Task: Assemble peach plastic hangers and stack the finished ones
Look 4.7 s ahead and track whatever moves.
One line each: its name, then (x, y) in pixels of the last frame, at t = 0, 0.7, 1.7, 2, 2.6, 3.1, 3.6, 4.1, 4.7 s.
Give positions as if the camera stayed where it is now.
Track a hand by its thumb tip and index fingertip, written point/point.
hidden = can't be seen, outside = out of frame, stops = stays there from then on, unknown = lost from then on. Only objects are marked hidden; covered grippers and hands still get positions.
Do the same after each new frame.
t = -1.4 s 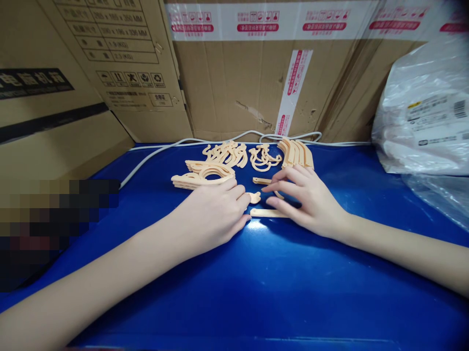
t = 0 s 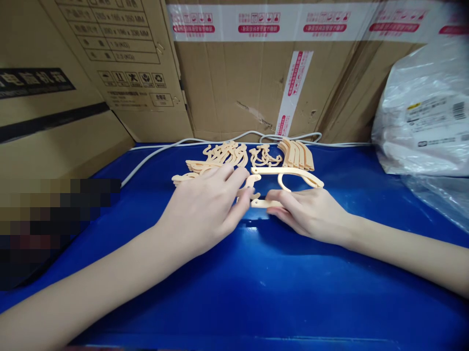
peach folding hanger body: (293, 183) (294, 179) (290, 183) (289, 185) (288, 185) (287, 188) (287, 186) (286, 187) (279, 200)
small peach hanger end hook: (250, 184) (248, 195) hidden hidden hidden (247, 204) (245, 208) stops
left hand: (248, 191)/(242, 185) (246, 195)/(237, 207) (254, 200)/(233, 202) (255, 203)/(233, 203) (253, 202)/(232, 203) (251, 209)/(234, 206) (249, 211)/(232, 211) (251, 208)/(235, 208) (249, 214)/(238, 214)
right hand: (271, 210)/(267, 202) (269, 208)/(256, 194) (269, 207)/(260, 195) (270, 209)/(259, 198) (270, 209)/(259, 198) (270, 213)/(256, 202) (270, 214)/(257, 203) (270, 213)/(255, 200) (273, 202)/(268, 197)

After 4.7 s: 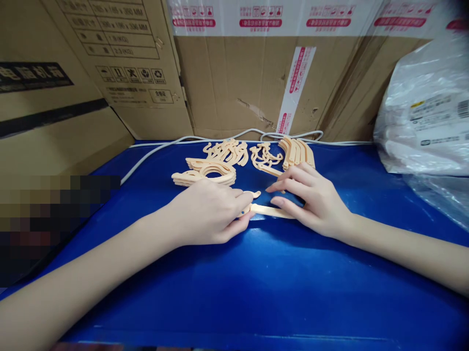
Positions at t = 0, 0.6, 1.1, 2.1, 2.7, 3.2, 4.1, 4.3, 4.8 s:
peach folding hanger body: (280, 198) (282, 185) (278, 193) (280, 197) (282, 197) (284, 197) (277, 194) (275, 195) (270, 198)
small peach hanger end hook: (246, 209) (240, 199) (238, 205) hidden (254, 188) (268, 194) (276, 205) (275, 208) (273, 210)
left hand: (249, 212)/(238, 212) (242, 200)/(229, 200) (238, 207)/(228, 210) (248, 223)/(242, 226) (256, 222)/(250, 215) (250, 225)/(254, 218) (242, 218)/(252, 220) stops
right hand: (273, 200)/(269, 195) (280, 176)/(281, 183) (281, 182)/(280, 186) (280, 179)/(274, 182) (280, 181)/(273, 183) (283, 179)/(277, 183) (288, 186)/(279, 192) (288, 190)/(279, 194) (291, 200)/(276, 198)

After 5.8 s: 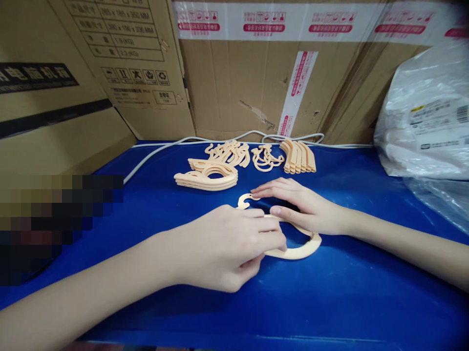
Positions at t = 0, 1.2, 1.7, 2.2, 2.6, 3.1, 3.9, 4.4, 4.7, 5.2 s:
peach folding hanger body: (290, 237) (271, 244) (247, 213) (244, 208) (247, 212) (261, 209) (260, 195) stops
small peach hanger end hook: hidden (277, 256) (240, 223) (238, 215) hidden hidden hidden hidden hidden hidden
small peach hanger end hook: (244, 201) (304, 182) (282, 203) (287, 191) (284, 190) (292, 173) (284, 183) (291, 188) (290, 188) (289, 193)
left hand: (261, 253)/(274, 258) (267, 240)/(250, 247) (237, 205)/(249, 207) (235, 200)/(246, 204) (240, 202)/(246, 205) (265, 228)/(260, 224) (264, 203)/(258, 210) (266, 199)/(261, 203) (266, 201)/(266, 198) (266, 205)/(270, 192)
right hand: (271, 211)/(253, 200) (308, 153)/(304, 157) (271, 210)/(265, 201) (278, 194)/(269, 190) (280, 194)/(264, 187) (286, 176)/(273, 174) (286, 182)/(288, 197) (280, 188)/(281, 194) (275, 193)/(283, 197) (274, 196)/(279, 195)

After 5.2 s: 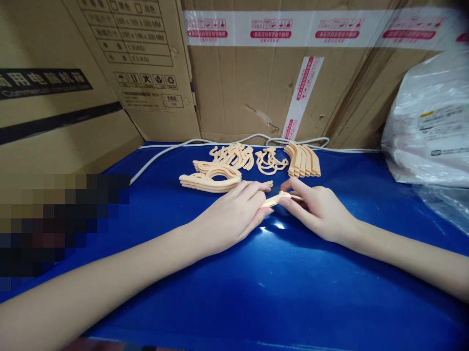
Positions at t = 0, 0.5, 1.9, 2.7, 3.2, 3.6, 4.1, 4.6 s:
peach folding hanger body: (267, 198) (267, 198) (266, 201) (267, 203) (267, 204) (268, 205) stops
small peach hanger end hook: (293, 197) (292, 196) (288, 201) (295, 208) (296, 210) (297, 211) (300, 214) (302, 216)
left hand: (269, 209)/(274, 196) (270, 210)/(270, 204) (268, 212)/(273, 209) (267, 215)/(279, 209) (267, 217)/(279, 209) (269, 216)/(276, 211) (269, 216)/(275, 215) (270, 217)/(264, 225)
right hand: (277, 200)/(283, 199) (277, 200)/(281, 196) (281, 208)/(291, 212) (281, 212)/(286, 211) (281, 214)/(287, 210) (280, 213)/(287, 211) (279, 215)/(294, 215) (279, 216)/(307, 222)

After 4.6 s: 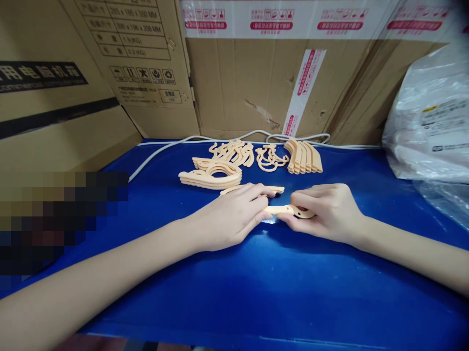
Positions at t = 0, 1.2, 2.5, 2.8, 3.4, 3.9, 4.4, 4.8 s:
peach folding hanger body: (270, 204) (272, 204) (272, 203) (272, 203) (274, 229) (271, 221) stops
small peach hanger end hook: (303, 213) (306, 212) (307, 208) (309, 209) (331, 236) (304, 215) (298, 212) (290, 223)
left hand: (270, 214)/(265, 222) (274, 217)/(269, 222) (274, 212)/(275, 216) (274, 213)/(270, 220) (270, 213)/(278, 206) (269, 211)/(273, 198) (269, 212)/(272, 202) (268, 212)/(272, 203)
right hand: (280, 212)/(309, 219) (283, 215)/(312, 219) (284, 212)/(315, 215) (287, 213)/(315, 215) (321, 296)/(340, 240) (295, 257)/(300, 232) (288, 243)/(282, 210) (293, 260)/(282, 236)

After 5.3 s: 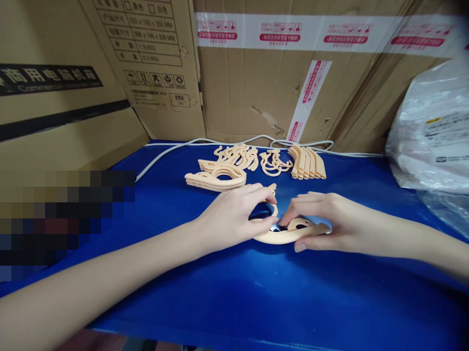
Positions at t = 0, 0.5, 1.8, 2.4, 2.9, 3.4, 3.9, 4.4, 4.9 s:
peach folding hanger body: (273, 221) (273, 221) (276, 221) (281, 217) (272, 221) (264, 225) (221, 165) (219, 171) (219, 171)
small peach hanger end hook: (295, 226) (290, 227) (282, 228) (292, 208) (283, 213) (275, 217) hidden hidden hidden
left hand: (272, 218)/(276, 209) (274, 222)/(274, 215) (261, 202)/(274, 199) (268, 228)/(277, 198) (259, 236)/(262, 212) (256, 241)/(267, 211) (218, 178)/(224, 148) (217, 183)/(222, 161) (222, 186)/(225, 159)
right hand: (297, 252)/(285, 232) (294, 241)/(287, 238) (293, 208)/(286, 206) (288, 217)/(276, 202) (288, 199)/(274, 196) (289, 203)/(275, 198) (288, 212)/(275, 210) stops

